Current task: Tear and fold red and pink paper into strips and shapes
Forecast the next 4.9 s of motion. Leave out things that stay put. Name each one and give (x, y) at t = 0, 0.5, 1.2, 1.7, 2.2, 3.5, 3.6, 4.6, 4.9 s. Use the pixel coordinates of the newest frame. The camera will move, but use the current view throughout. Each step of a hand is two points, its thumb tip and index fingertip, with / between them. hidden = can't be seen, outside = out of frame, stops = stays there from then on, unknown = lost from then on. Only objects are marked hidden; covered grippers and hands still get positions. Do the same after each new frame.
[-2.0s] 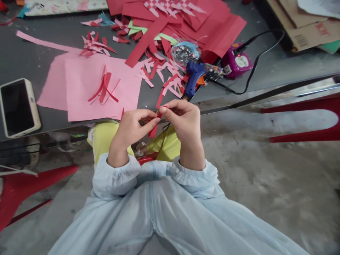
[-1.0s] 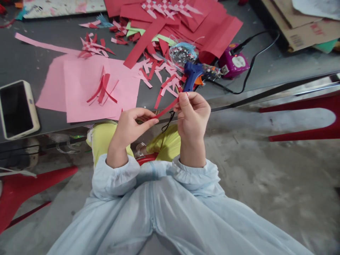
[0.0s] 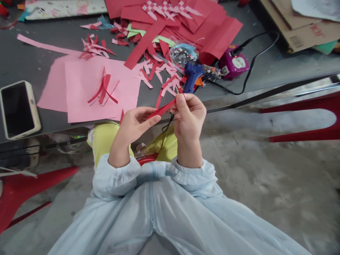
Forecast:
narrow red paper strip: (163, 110) (165, 108) (166, 108) (167, 108) (170, 108) (145, 111) (143, 110) (125, 94) (125, 94)
left hand: (165, 117)/(160, 113) (161, 119)/(158, 116) (160, 114)/(157, 115) (161, 116)/(155, 112) (160, 120)/(158, 119) (130, 103)/(128, 108) (126, 102)/(124, 108) (109, 97)/(108, 105) (109, 97)/(108, 105)
right hand: (179, 94)/(176, 102) (179, 95)/(177, 103) (181, 95)/(178, 102) (182, 94)/(179, 101) (187, 93)/(183, 99) (160, 117)/(163, 121) (158, 118)/(161, 122) (152, 112)/(150, 102) (158, 109)/(158, 99)

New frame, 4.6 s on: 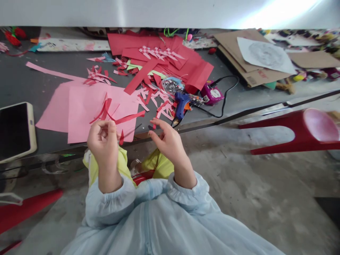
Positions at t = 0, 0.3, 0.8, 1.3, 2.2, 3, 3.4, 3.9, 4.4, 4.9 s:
narrow red paper strip: (129, 118) (129, 118) (129, 118) (129, 117) (129, 118) (127, 118) (126, 117) (120, 118) stops
pile of red and pink paper scraps: (158, 100) (158, 100) (158, 100) (158, 100) (158, 100) (155, 98) (156, 97) (153, 96) (150, 90) (141, 105)
left hand: (115, 120)/(112, 127) (115, 120)/(112, 127) (115, 120)/(113, 127) (113, 121)/(111, 126) (113, 121)/(112, 127) (111, 123)/(110, 127) (111, 122)/(110, 127) (105, 123)/(104, 128) stops
right hand: (151, 132)/(149, 122) (156, 130)/(156, 120) (164, 126)/(166, 115) (165, 122)/(169, 113) (145, 131)/(146, 121) (155, 122)/(158, 113) (156, 120)/(158, 112) (139, 112)/(136, 107) (142, 102)/(139, 98) (141, 95)/(138, 95)

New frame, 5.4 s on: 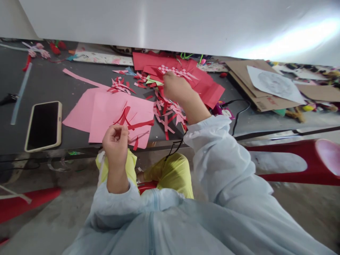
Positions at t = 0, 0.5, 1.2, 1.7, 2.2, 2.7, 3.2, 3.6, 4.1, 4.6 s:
narrow red paper strip: (140, 125) (140, 125) (141, 125) (141, 126) (143, 130) (148, 114) (137, 120) stops
left hand: (129, 125)/(124, 131) (128, 126)/(125, 130) (127, 126)/(125, 130) (127, 124)/(123, 129) (134, 128)/(132, 131) (106, 128)/(110, 125) (118, 133)/(115, 122) (118, 134)/(117, 123) (117, 134)/(117, 124) (104, 137)/(96, 127)
right hand: (166, 88)/(162, 83) (170, 89)/(158, 88) (179, 101)/(165, 103) (181, 108)/(170, 109) (150, 129)/(145, 126) (153, 121)/(150, 121) (143, 123)/(139, 121) (138, 152)/(136, 144) (154, 130)/(152, 133) (171, 121)/(171, 120)

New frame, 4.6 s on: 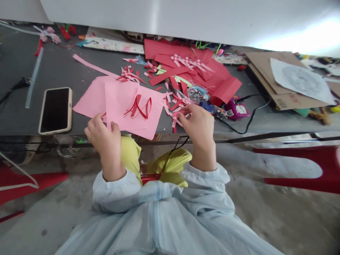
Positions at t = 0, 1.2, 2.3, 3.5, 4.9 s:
pink rectangular paper sheet: (133, 108) (119, 106) (115, 109) (134, 112) (141, 118)
bunch of folded red paper strips: (135, 106) (141, 97) (146, 90) stops
left hand: (111, 125)/(104, 114) (110, 123)/(104, 111) (108, 123)/(109, 117) (148, 132)/(150, 116) (159, 141)/(159, 121)
right hand: (180, 113)/(179, 112) (142, 114)/(140, 107) (149, 107)/(143, 106) (162, 114)/(157, 107) (171, 130)/(161, 125)

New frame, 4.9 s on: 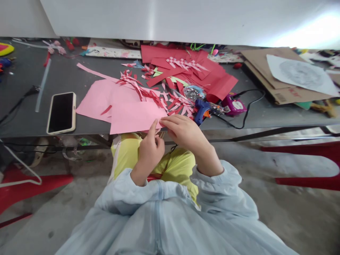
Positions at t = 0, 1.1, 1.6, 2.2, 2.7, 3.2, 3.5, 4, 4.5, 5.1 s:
pink rectangular paper sheet: (138, 117) (143, 116) (144, 115) (146, 114) (146, 112) stops
left hand: (157, 138)/(157, 120) (149, 131)/(149, 130) (137, 136)/(135, 129) (136, 133)/(135, 130) (152, 145)/(143, 130) (153, 146)/(143, 130) (155, 149)/(143, 132) (153, 147)/(142, 131) stops
right hand: (168, 128)/(159, 123) (154, 128)/(153, 130) (157, 125)/(155, 127) (140, 129)/(141, 129) (144, 125)/(143, 126) (143, 125)/(143, 127) (145, 125)/(145, 128) stops

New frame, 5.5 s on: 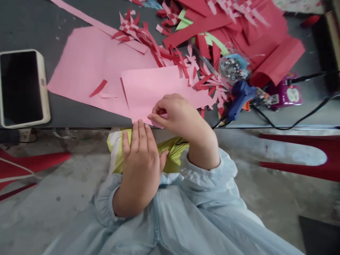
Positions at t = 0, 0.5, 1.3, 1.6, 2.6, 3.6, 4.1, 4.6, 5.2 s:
left hand: (163, 149)/(148, 126) (163, 149)/(150, 126) (166, 149)/(151, 128) (170, 147)/(153, 125) (161, 143)/(148, 122) (163, 142)/(158, 121) (167, 146)/(156, 125) (160, 141)/(145, 121) (157, 140)/(145, 119)
right hand: (150, 115)/(155, 120) (151, 118)/(156, 120) (152, 116)/(156, 120) (152, 116)/(156, 120) (160, 113)/(165, 120) (160, 112)/(163, 116) (156, 113)/(161, 118) (155, 113)/(157, 116) (154, 112)/(157, 114)

